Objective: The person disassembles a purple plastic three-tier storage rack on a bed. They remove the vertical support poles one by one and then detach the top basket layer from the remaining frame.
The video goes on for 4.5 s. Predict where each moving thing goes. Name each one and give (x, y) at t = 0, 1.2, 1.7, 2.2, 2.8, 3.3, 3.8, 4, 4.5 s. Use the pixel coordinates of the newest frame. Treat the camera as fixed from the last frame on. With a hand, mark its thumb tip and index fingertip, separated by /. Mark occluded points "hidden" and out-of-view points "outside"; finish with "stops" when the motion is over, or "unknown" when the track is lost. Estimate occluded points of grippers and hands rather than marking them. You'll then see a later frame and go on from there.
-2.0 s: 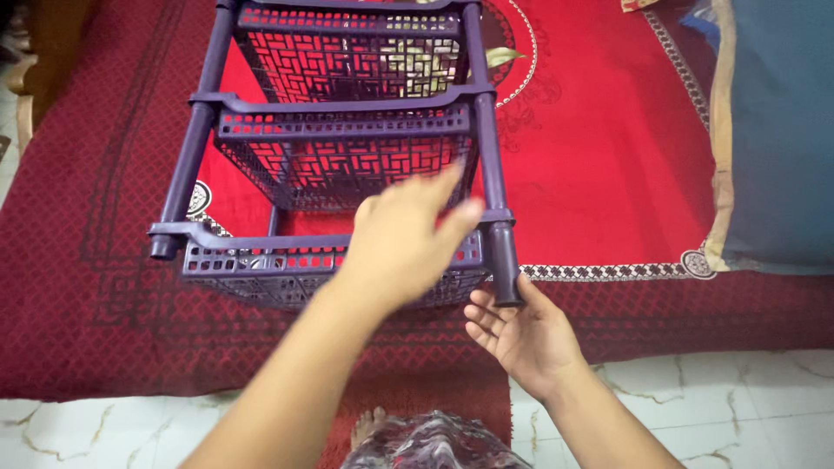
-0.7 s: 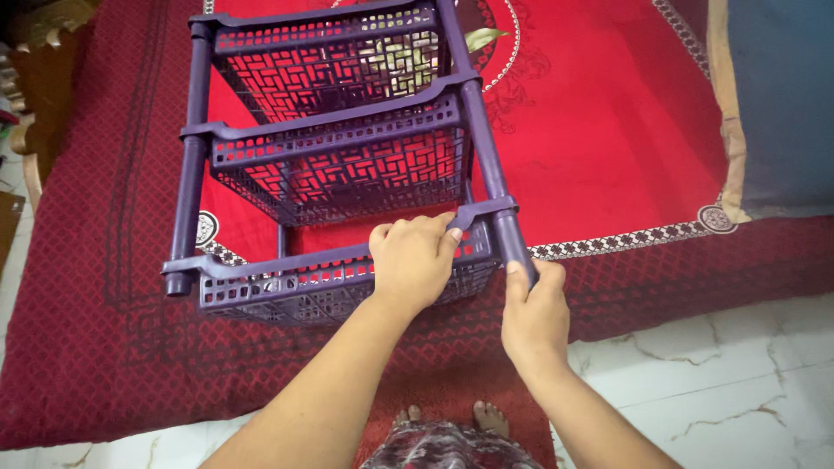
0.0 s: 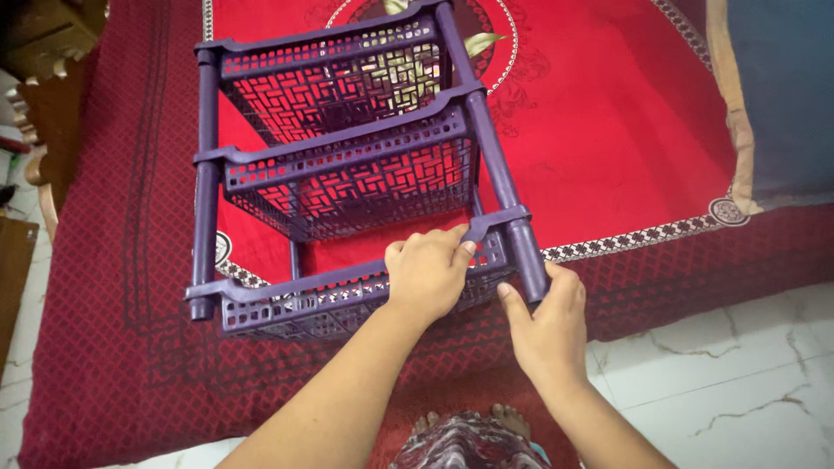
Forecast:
right hand: (516, 278)/(552, 268) (516, 283)/(551, 269) (529, 264)/(544, 264) (552, 270)/(530, 276) (557, 268)/(531, 276) (528, 275)/(551, 272) (514, 274)/(539, 262) (526, 261)/(548, 253) (518, 286)/(545, 237)

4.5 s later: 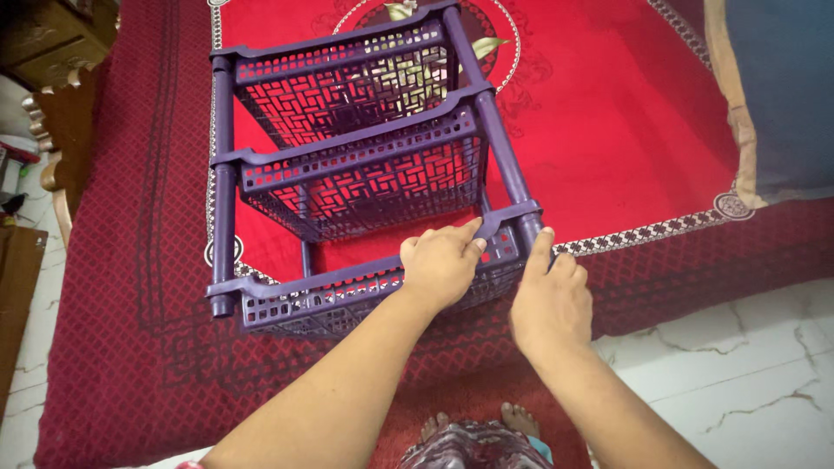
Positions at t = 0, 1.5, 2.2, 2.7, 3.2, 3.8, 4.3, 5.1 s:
purple plastic three-tier rack: (365, 173) (358, 178) (364, 170) (358, 185) (329, 142) (369, 93) (352, 79) (381, 66)
left hand: (481, 243)/(479, 220) (477, 248)/(476, 222) (480, 251)/(473, 220) (348, 263)/(335, 337) (303, 213)/(269, 234) (279, 128)/(277, 122) (313, 230)/(305, 214) (334, 227)/(309, 208)
right hand: (529, 279)/(555, 230) (541, 245)/(543, 231) (532, 262)/(538, 241) (515, 275)/(535, 240) (438, 284)/(456, 273) (318, 229)/(334, 232) (333, 201)/(342, 230) (365, 213)/(367, 173)

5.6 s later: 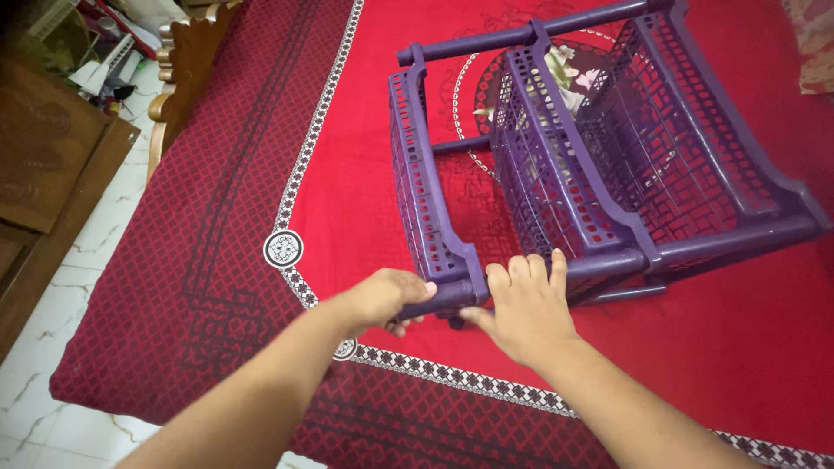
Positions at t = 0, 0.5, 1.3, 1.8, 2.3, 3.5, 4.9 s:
purple plastic three-tier rack: (567, 169) (567, 165) (542, 167) (534, 168) (586, 216) (584, 208) (588, 207)
left hand: (432, 285)/(430, 304) (437, 313)/(416, 288) (430, 282)/(425, 300) (420, 303)/(417, 294) (399, 287)/(402, 275) (396, 316)/(382, 279) (388, 297)/(393, 287)
right hand: (464, 314)/(494, 270) (461, 300)/(498, 274) (462, 299)/(491, 265) (460, 305)/(488, 274) (423, 309)/(467, 298) (425, 309)/(461, 293) (444, 332)/(463, 291)

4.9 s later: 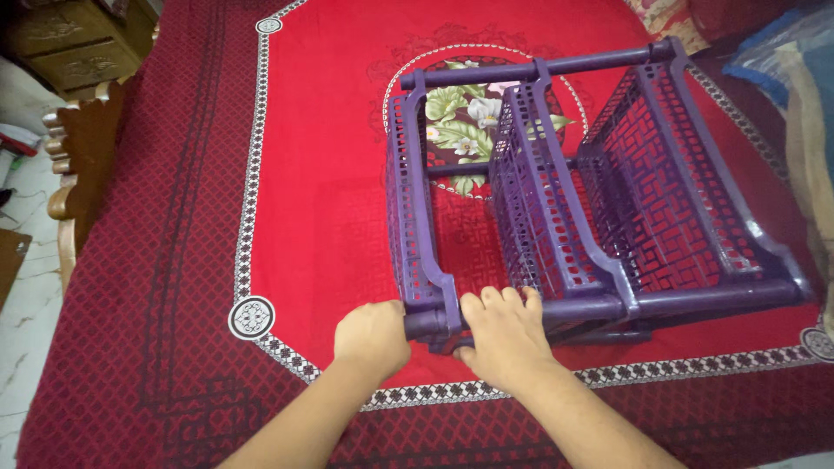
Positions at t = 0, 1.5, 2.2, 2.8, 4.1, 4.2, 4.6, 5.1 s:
left hand: (393, 338)/(394, 326) (386, 322)/(392, 300) (393, 336)/(384, 309) (388, 308)/(397, 322) (384, 332)/(392, 342) (378, 354)/(375, 325) (395, 344)/(395, 337) (396, 332)/(403, 334)
right hand: (461, 356)/(468, 310) (464, 340)/(465, 296) (434, 323)/(470, 317) (417, 355)/(416, 317) (404, 360)/(399, 331) (404, 359)/(403, 338) (417, 354)/(406, 336) (416, 364)/(405, 334)

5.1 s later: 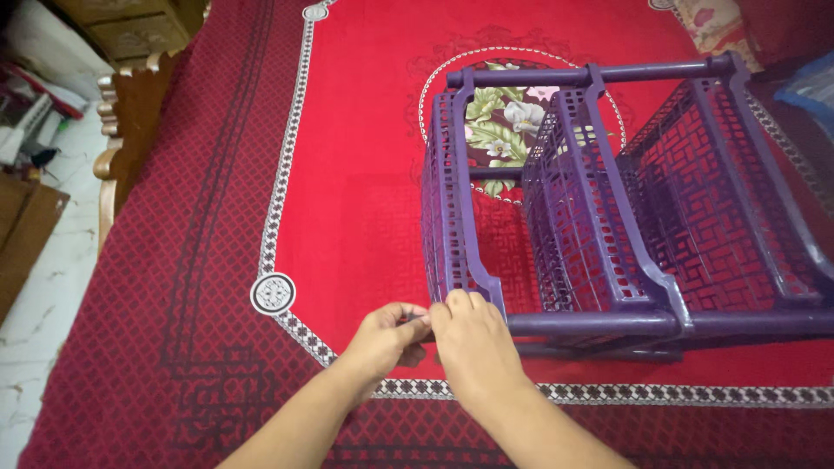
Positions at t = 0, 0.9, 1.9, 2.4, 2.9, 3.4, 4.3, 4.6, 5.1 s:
left hand: (426, 317)/(431, 320) (427, 322)/(427, 321) (429, 336)/(426, 314) (428, 345)/(426, 322) (425, 349)/(423, 319) (422, 338)/(426, 330) (423, 356)/(426, 330) (423, 349)/(427, 330) (420, 348)/(426, 331)
right hand: (443, 349)/(436, 319) (446, 335)/(444, 316) (446, 345)/(438, 315) (444, 349)/(436, 321) (444, 350)/(436, 327) (448, 351)/(437, 332) (452, 363)/(441, 329) (463, 354)/(447, 331) (455, 355)/(441, 332)

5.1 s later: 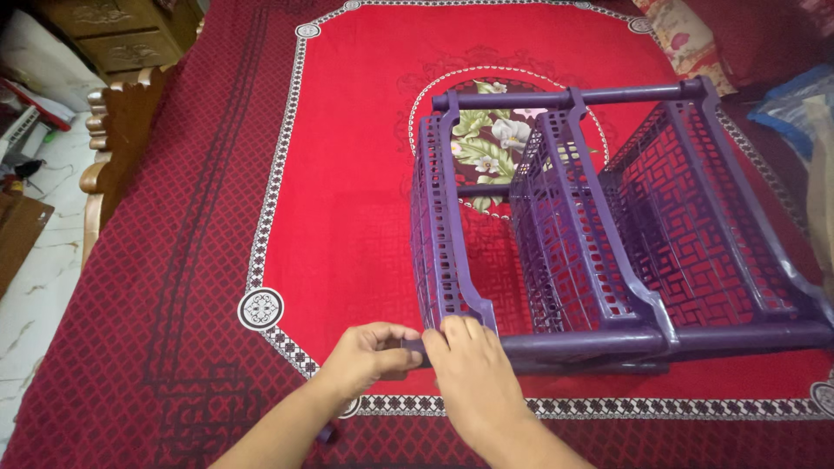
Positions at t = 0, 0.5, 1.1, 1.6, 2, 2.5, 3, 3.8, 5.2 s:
purple plastic three-tier rack: (582, 228) (588, 230) (588, 232) (590, 229) (595, 231) (599, 232) (600, 237) (593, 237) (588, 234)
left hand: (411, 357)/(417, 340) (420, 365)/(419, 338) (420, 357)/(423, 344) (412, 368)/(417, 338) (413, 359)/(419, 341) (416, 358)/(422, 337) (430, 377)/(430, 340) (418, 371)/(421, 345) (429, 359)/(427, 345)

